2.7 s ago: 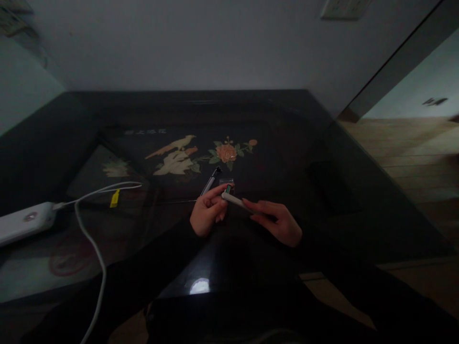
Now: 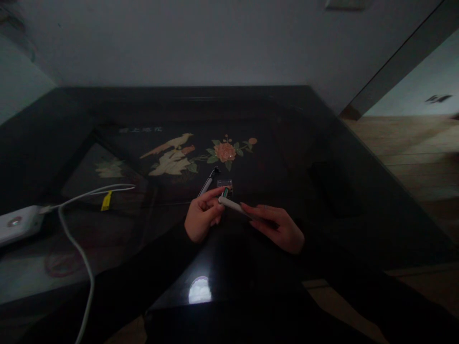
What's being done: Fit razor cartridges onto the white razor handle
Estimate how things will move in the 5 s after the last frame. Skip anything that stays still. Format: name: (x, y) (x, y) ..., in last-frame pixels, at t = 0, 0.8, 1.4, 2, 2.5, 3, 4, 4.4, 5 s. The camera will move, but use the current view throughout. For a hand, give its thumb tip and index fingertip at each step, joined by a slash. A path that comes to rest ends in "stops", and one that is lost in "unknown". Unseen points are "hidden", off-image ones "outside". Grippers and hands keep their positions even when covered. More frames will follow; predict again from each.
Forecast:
white toothbrush-like handle: (240, 209) (246, 197) (240, 208) (245, 197) (241, 207) (240, 207) (240, 207) (242, 204) (244, 200)
right hand: (251, 223)/(239, 205) (255, 211)/(245, 194) (250, 224)/(238, 206) (255, 212)/(244, 194) (251, 220)/(240, 203) (251, 222)/(239, 205) (252, 221)/(240, 205) (252, 219)/(240, 202) (254, 214)/(243, 197)

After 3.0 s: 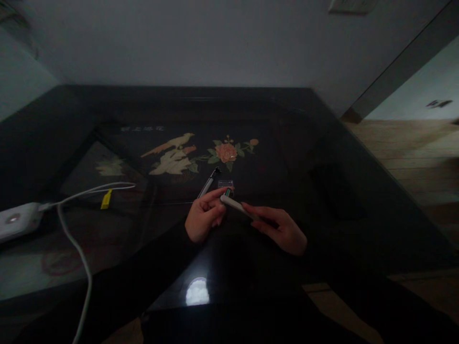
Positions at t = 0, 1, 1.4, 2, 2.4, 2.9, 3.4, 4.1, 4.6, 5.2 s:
white toothbrush-like handle: (241, 208) (241, 208) (243, 205) (245, 201) (240, 212) (244, 203) (244, 202) (242, 206) (246, 198) (240, 212)
right hand: (252, 224)/(240, 206) (253, 223)/(241, 206) (253, 220)/(241, 202) (255, 216)/(244, 198) (252, 226)/(240, 207) (253, 217)/(243, 200) (254, 217)/(244, 199) (252, 220)/(241, 203) (255, 214)/(246, 195) (251, 226)/(239, 209)

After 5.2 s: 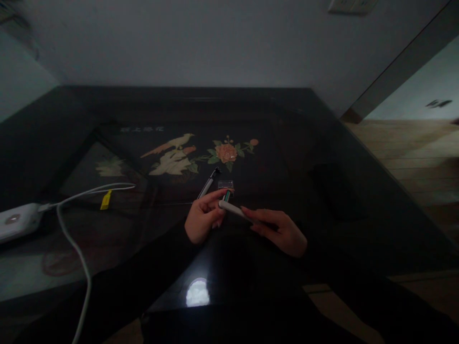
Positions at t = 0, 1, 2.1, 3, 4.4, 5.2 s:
white toothbrush-like handle: (240, 213) (247, 190) (249, 200) (246, 197) stops
black razor cartridge with green strip: (227, 197) (225, 194) (233, 208) (236, 211) (232, 213) (269, 182)
left hand: (227, 208)/(230, 190) (227, 202)/(228, 186) (239, 222)/(235, 199) (225, 214)/(236, 205) (228, 212)/(232, 209) (261, 200)/(255, 192)
right hand: (251, 227)/(239, 209) (254, 203)/(246, 185) (244, 194)/(243, 198) (232, 219)/(237, 229) (241, 214)/(228, 215) (273, 174)/(262, 177)

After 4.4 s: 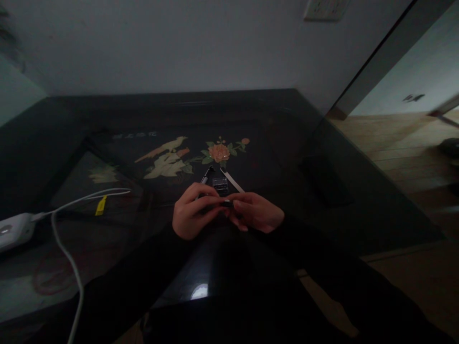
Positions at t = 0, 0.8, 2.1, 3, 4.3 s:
black razor cartridge with green strip: (226, 204) (260, 174) (263, 163) (252, 173) (249, 175)
left hand: (223, 204)/(226, 200) (255, 193)/(249, 187) (232, 200)/(231, 183) (232, 204)/(229, 185) unknown
right hand: (234, 202)/(223, 206) (262, 165)/(253, 170) (272, 161)/(257, 167) (257, 173)/(250, 181) (255, 176)/(243, 176)

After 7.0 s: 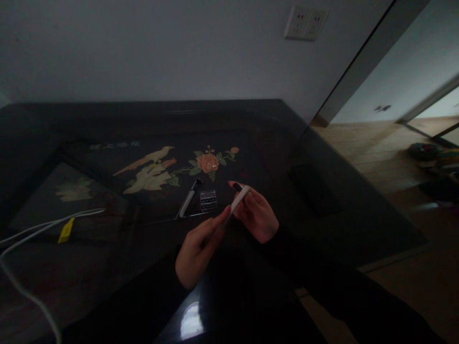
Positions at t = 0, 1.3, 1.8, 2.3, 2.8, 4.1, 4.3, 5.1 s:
white toothbrush-like handle: (230, 210) (231, 211) (222, 205) (223, 205) (232, 211) (232, 212) (232, 213) (220, 203)
left hand: (223, 231)/(230, 208) (223, 232)/(228, 209) (217, 225)/(220, 203) (219, 225)/(222, 203) (224, 232)/(230, 209) (223, 233)/(230, 210) (223, 233)/(231, 211) (216, 224)/(219, 201)

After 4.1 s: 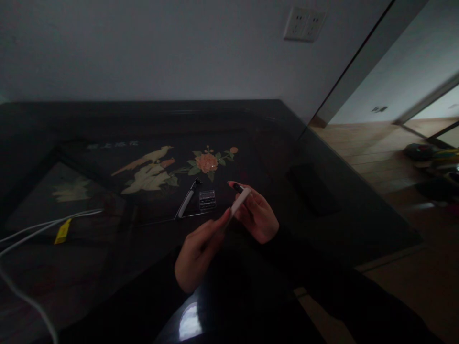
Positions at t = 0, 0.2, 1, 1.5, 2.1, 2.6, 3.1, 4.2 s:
white toothbrush-like handle: (231, 212) (231, 213) (219, 204) (231, 212) (221, 203) (222, 204) (231, 212) (223, 206)
left hand: (222, 233)/(229, 211) (222, 233)/(230, 211) (215, 224)/(218, 201) (222, 232)/(230, 210) (216, 225)/(219, 203) (217, 225)/(221, 203) (222, 233)/(229, 210) (218, 227)/(223, 203)

